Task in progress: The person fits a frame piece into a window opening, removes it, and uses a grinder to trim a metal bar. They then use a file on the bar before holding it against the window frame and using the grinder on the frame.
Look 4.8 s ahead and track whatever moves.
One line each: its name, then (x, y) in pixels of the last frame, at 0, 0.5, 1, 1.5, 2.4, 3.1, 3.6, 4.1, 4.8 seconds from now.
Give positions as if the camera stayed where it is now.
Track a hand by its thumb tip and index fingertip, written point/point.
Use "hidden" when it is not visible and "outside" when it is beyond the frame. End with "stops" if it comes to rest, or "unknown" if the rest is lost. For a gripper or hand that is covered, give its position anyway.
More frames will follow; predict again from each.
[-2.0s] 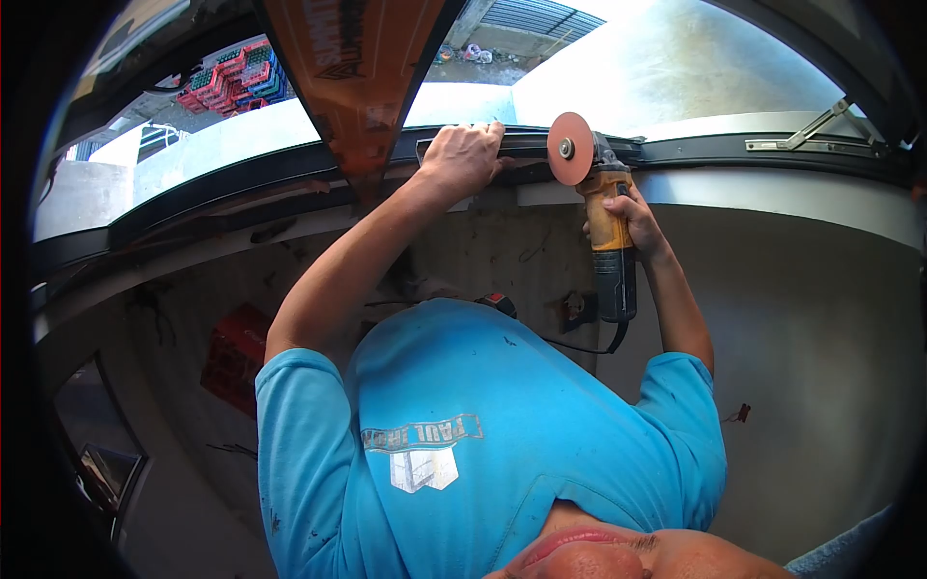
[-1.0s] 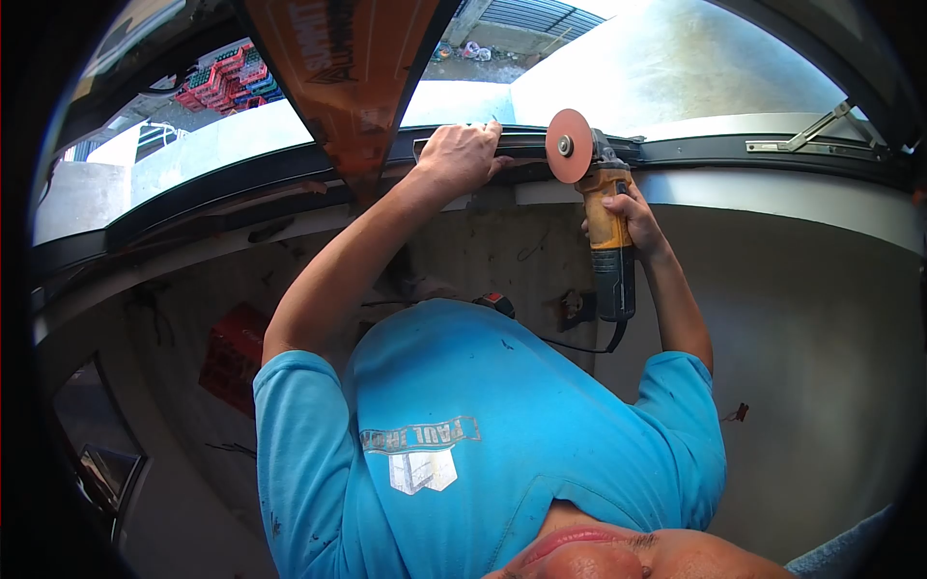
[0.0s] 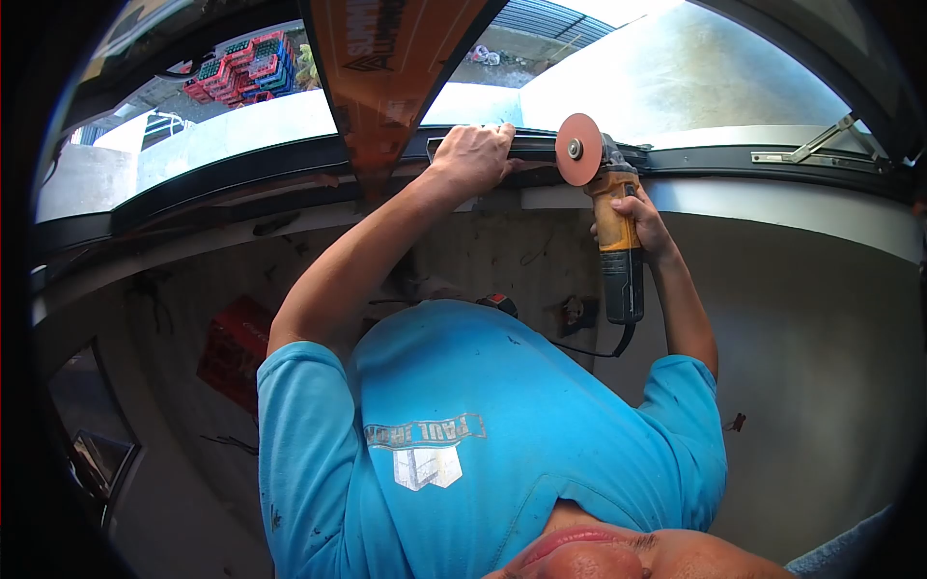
yellow and black angle grinder: (614, 220) (614, 219) (614, 220) (616, 217) (619, 225) (615, 225) (617, 225) (639, 231) (632, 232)
right hand: (617, 201)/(604, 185) (616, 199)/(604, 184) (616, 205)/(605, 170) (622, 199)/(607, 182) (623, 209)/(611, 190) (617, 211)/(609, 176) (621, 212)/(613, 183) (646, 215)/(633, 199) (636, 217)/(625, 195)

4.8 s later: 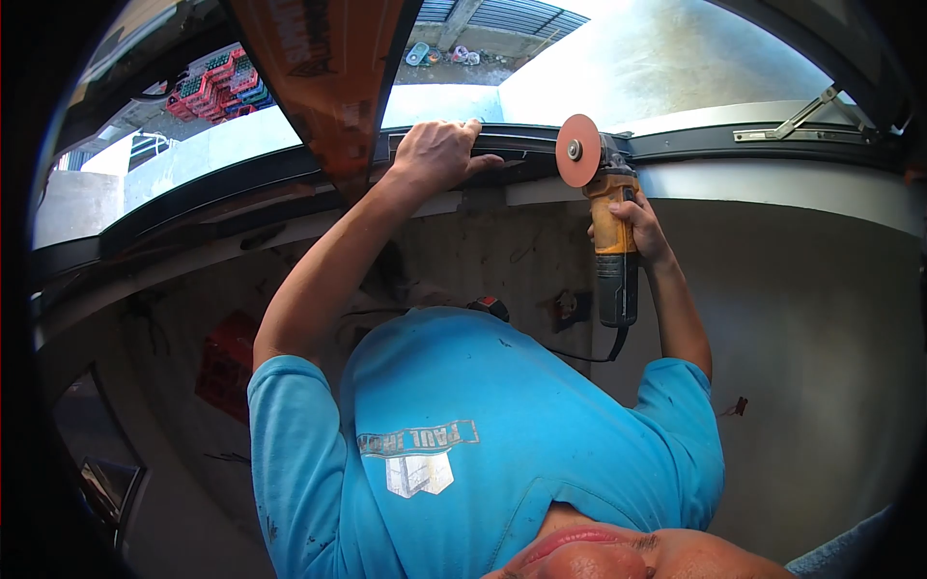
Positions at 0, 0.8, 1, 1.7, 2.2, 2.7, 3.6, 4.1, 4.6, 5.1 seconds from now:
yellow and black angle grinder: (613, 221) (610, 223) (610, 222) (608, 223) (608, 222) (609, 221) (637, 243) (622, 228) (614, 222) (610, 219)
black metal channel bar: (508, 140) (507, 140) (507, 140) (506, 140) (505, 140) (504, 141) (519, 134) (534, 163) (551, 159) (549, 160)
left hand: (503, 163)/(465, 138) (502, 160)/(465, 136) (501, 161)/(465, 135) (501, 160)/(465, 136) (501, 161)/(465, 136) (499, 160)/(464, 136) (489, 159)/(465, 143) (522, 202)/(525, 224) (542, 196)/(549, 219) (541, 200)/(548, 219)
right hand: (615, 205)/(604, 184) (613, 204)/(602, 188) (613, 203)/(601, 187) (612, 203)/(602, 187) (611, 203)/(602, 185) (613, 202)/(601, 185) (648, 241)/(639, 212) (632, 225)/(617, 202) (621, 214)/(611, 191) (618, 209)/(611, 187)

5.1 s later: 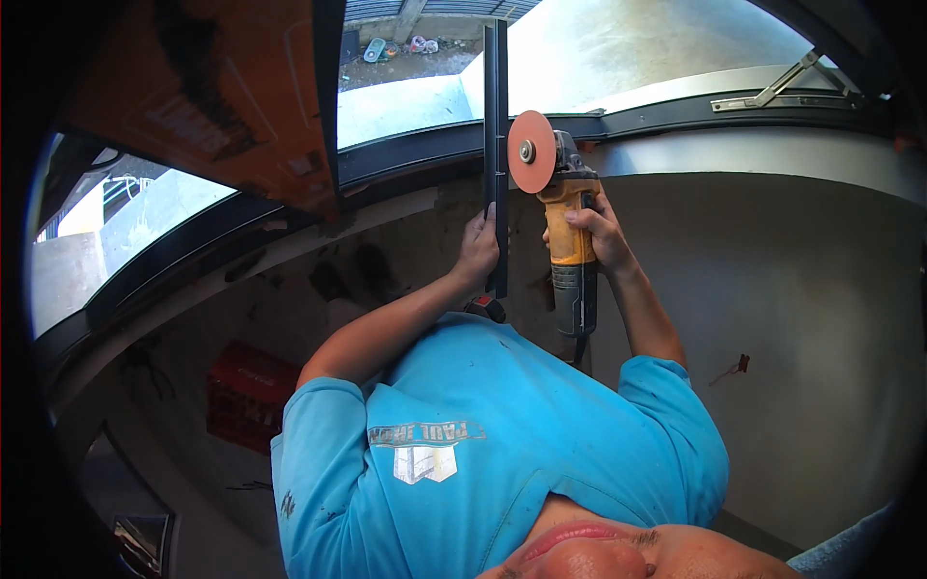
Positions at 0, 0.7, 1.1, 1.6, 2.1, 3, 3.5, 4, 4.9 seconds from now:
black metal channel bar: (495, 161) (497, 161) (496, 165) (496, 165) (498, 160) (478, 156) (483, 130) stops
left hand: (492, 206)/(502, 224) (493, 205)/(505, 227) (492, 210)/(502, 230) (492, 207)/(503, 230) (494, 201)/(507, 222) (470, 197)/(462, 217) (445, 161)/(436, 136) (439, 152)/(440, 149) (436, 150)/(437, 149)

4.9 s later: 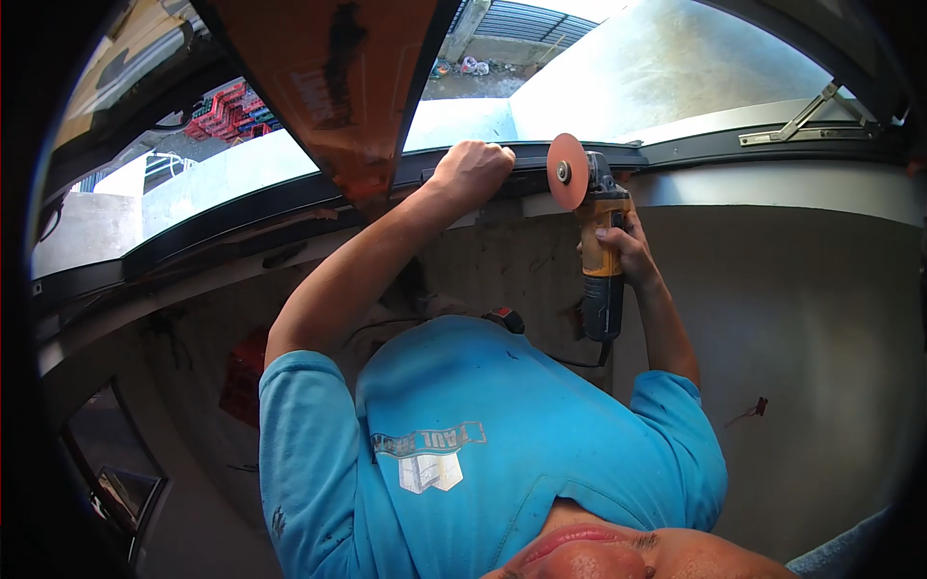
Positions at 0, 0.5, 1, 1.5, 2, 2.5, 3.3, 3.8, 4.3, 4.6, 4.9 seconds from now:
yellow and black angle grinder: (600, 237) (599, 235) (596, 235) (595, 237) (616, 244) (644, 268) (619, 257) (611, 249) stops
black metal channel bar: (533, 155) (529, 156) (526, 158) (526, 158) (530, 160) (548, 171) (547, 170) (526, 170) stops
left hand: (493, 165)/(493, 165) (492, 165)/(493, 164) (488, 170)/(488, 168) (488, 172)/(489, 171) (488, 173)/(489, 168) (502, 186)/(500, 171) (500, 174)/(500, 170) (485, 171)/(486, 169) stops
right hand: (604, 229)/(600, 200) (600, 228)/(597, 199) (597, 228)/(595, 198) (595, 228)/(595, 202) (626, 243)/(614, 211) (648, 276)/(661, 228) (623, 259)/(628, 213) (615, 244)/(608, 222) (613, 247)/(606, 223) (613, 245)/(607, 220) (614, 243)/(609, 216)

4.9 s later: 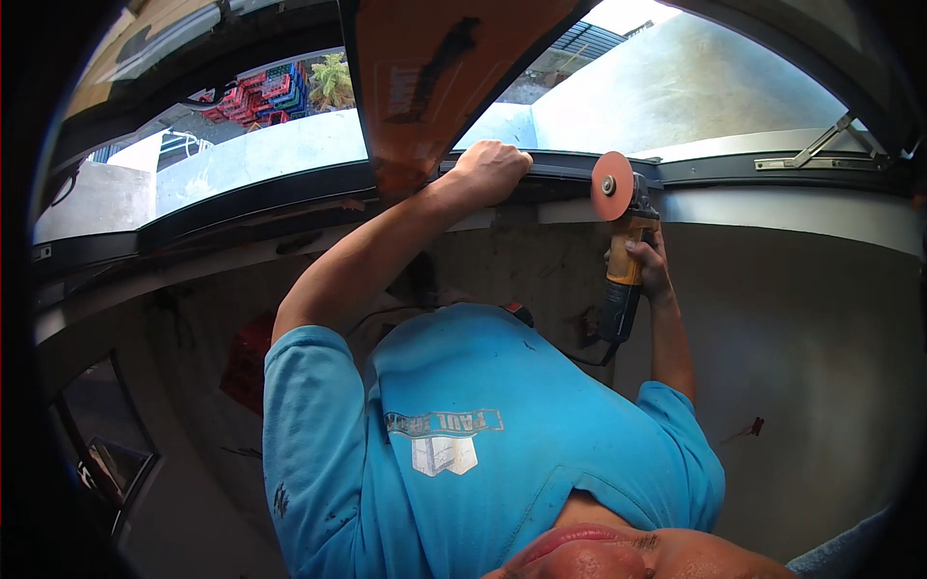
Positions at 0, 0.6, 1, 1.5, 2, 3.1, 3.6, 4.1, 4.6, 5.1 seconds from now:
yellow and black angle grinder: (627, 249) (636, 256) (650, 267) (585, 310) (436, 329) hidden (312, 305) stops
black metal channel bar: (552, 166) (547, 166) (537, 191) (422, 341) (482, 571) hidden (299, 434) (344, 460) (369, 393) (402, 369)
orange-handled pliers: hidden hidden hidden hidden (330, 320) (330, 320) (330, 320) (331, 316) (357, 317) (425, 342)
left hand: (510, 171)/(512, 169) (507, 172)/(509, 169) (495, 206)/(497, 195) (417, 394)/(403, 387) (512, 521)/(505, 523) unknown
right hand: (630, 246)/(627, 220) (651, 251)/(635, 222) (679, 281)/(641, 239) (607, 331)/(544, 298) (441, 357)/(423, 345) unknown

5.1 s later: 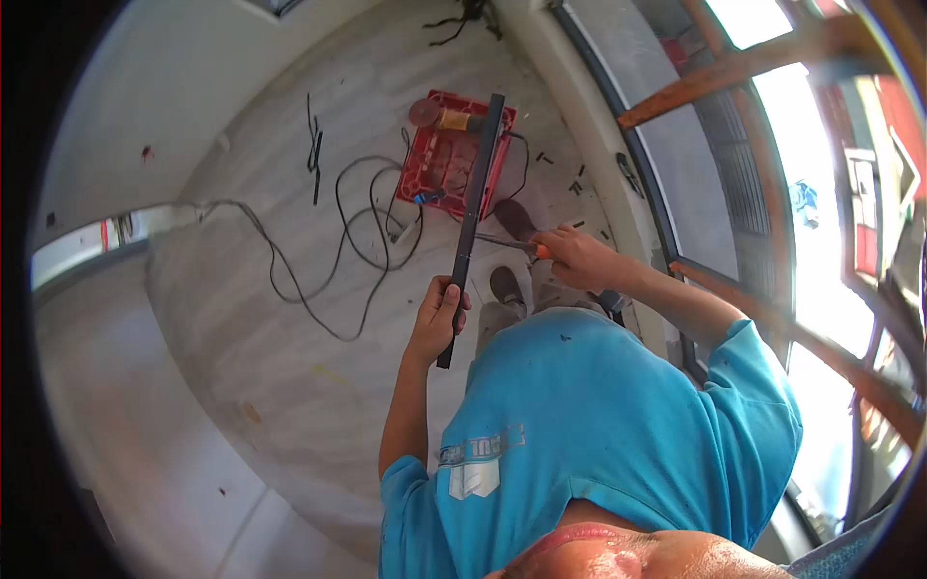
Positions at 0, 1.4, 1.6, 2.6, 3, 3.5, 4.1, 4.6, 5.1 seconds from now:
black metal channel bar: (468, 232) (604, 248) (625, 303) (574, 279) (550, 236) (575, 199) (597, 192) (562, 176) (573, 170)
orange-handled pliers: (533, 249) (653, 320) (673, 335) (652, 320) (649, 283) (633, 248) (642, 243) (631, 252) (637, 243)
left hand: (452, 283)/(460, 289) (579, 287)/(572, 273) (615, 346)/(611, 337) (557, 319)/(552, 308) (547, 275)/(541, 269) (564, 247)/(557, 232) (565, 265)/(564, 247) (543, 233)/(549, 222) (534, 211)/(546, 225)
right hand: (558, 266)/(536, 245) (635, 324)/(636, 310) (651, 340)/(648, 323) (634, 327)/(630, 311) (640, 303)/(631, 295) (628, 269)/(624, 254) (624, 264)/(623, 244) (627, 271)/(623, 269) (627, 255)/(630, 253)

